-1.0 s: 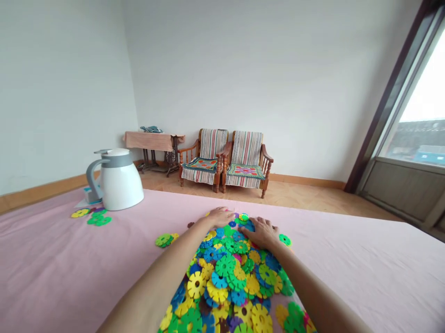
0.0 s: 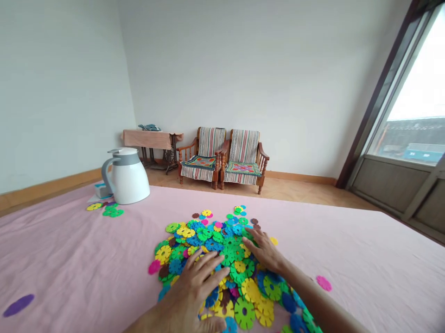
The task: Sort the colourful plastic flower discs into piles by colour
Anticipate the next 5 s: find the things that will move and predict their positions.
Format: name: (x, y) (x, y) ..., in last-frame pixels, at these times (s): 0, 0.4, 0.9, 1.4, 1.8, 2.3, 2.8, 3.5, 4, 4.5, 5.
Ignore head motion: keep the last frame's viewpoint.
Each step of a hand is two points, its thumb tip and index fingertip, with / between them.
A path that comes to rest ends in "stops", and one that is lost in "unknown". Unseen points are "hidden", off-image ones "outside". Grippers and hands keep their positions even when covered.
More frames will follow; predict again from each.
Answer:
heap of colourful flower discs: (226, 268) (219, 262) (229, 274) (222, 277) (208, 262) stops
green flower disc: hidden hidden hidden hidden hidden hidden hidden hidden (237, 232) (270, 225) (303, 242)
left hand: outside/(231, 272) (218, 316)/(229, 277) outside/(232, 278) outside outside (209, 287)/(214, 280) (208, 273)/(213, 270) stops
right hand: (245, 239)/(244, 229) (234, 207)/(238, 202) (242, 232)/(238, 228) (298, 281)/(296, 259) (249, 261)/(251, 244) (235, 248)/(230, 239) (259, 237)/(253, 232) (309, 235)/(309, 229) (243, 240)/(235, 228) (274, 226)/(271, 222) (308, 243)/(301, 240)

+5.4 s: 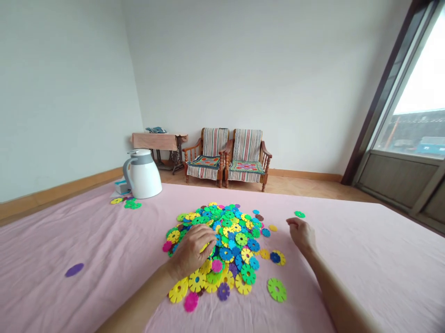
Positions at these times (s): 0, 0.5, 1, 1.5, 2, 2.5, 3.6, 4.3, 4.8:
lime flower disc: (241, 240) (243, 241) (268, 231) (264, 232) (231, 258) (180, 215) (149, 226) (149, 226) hidden
lime flower disc: hidden hidden hidden hidden hidden hidden hidden (183, 220) (154, 224)
left hand: (214, 241)/(219, 241) (210, 247)/(217, 245) (211, 245)/(216, 244) (211, 246)/(217, 242) (228, 256)/(229, 254) (176, 216)/(176, 214) (183, 224)/(188, 221) (181, 225)/(184, 216) (154, 228)/(150, 229)
right hand: (291, 225)/(283, 222) (242, 243)/(241, 232) (269, 225)/(263, 225) (265, 227)/(263, 230) (232, 251)/(232, 254) (260, 229)/(257, 232) (268, 230)/(265, 232) stops

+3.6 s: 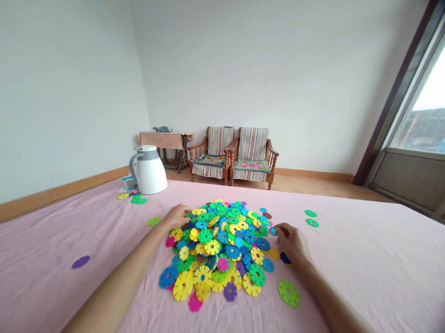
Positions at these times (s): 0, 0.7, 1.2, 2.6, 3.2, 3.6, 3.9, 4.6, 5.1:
lime flower disc: hidden (188, 216) (159, 220) hidden (234, 193) stops
lime flower disc: hidden hidden hidden hidden hidden hidden hidden (238, 207) (235, 193)
left hand: (188, 220)/(194, 217) (186, 221)/(190, 212) (159, 223)/(155, 224) unknown

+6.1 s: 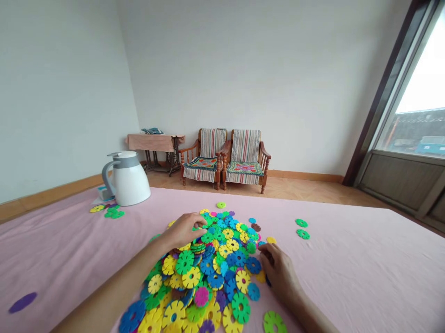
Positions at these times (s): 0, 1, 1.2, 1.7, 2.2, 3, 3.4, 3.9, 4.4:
green flower disc: hidden (224, 286) (231, 290) (283, 253) (275, 251) (310, 256) stops
left hand: (206, 231)/(208, 228) (226, 259)/(220, 264) (228, 263)/(223, 267) (226, 302)/(236, 295) (225, 303)/(236, 299) (217, 317)/(236, 320) (182, 250)/(196, 239) (185, 246)/(195, 240) (185, 244)/(193, 240)
right hand: (263, 255)/(257, 252) (239, 265)/(235, 254) (232, 269)/(233, 267) (279, 248)/(279, 245) (276, 248)/(275, 250) (262, 240)/(259, 242) (209, 247)/(204, 237) (214, 261)/(212, 265) (205, 259)/(193, 249)

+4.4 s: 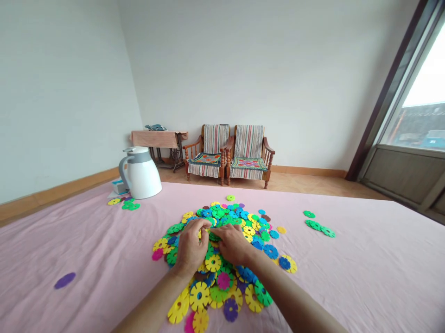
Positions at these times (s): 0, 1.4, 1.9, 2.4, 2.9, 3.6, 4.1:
small bunch of green and yellow discs: (214, 235) (322, 229) (326, 232) stops
green flower disc: hidden hidden (224, 226) (223, 227) (316, 221) (328, 231) (339, 241)
right hand: (222, 244)/(210, 236) (323, 220)/(329, 219) (237, 226)/(232, 222) (230, 226)/(227, 230) (321, 221)/(318, 218) (321, 231)/(320, 231) (273, 235)/(267, 236)

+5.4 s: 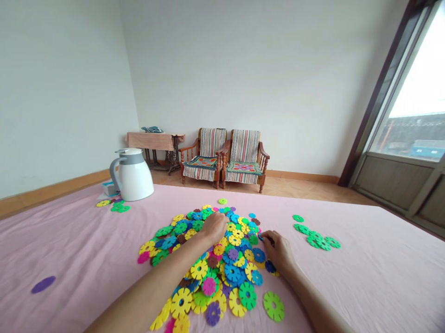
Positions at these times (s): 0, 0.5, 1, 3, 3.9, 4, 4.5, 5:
green flower disc: (227, 225) (240, 232) hidden hidden (310, 230) stops
yellow flower disc: hidden hidden hidden hidden (236, 243) (235, 243) (272, 229) (348, 286)
left hand: (226, 225)/(228, 231) (236, 228)/(238, 234) (213, 215)/(216, 216) (212, 220)/(213, 219) (215, 250)/(221, 248) stops
right hand: (265, 239)/(259, 239) (250, 237)/(247, 235) unknown

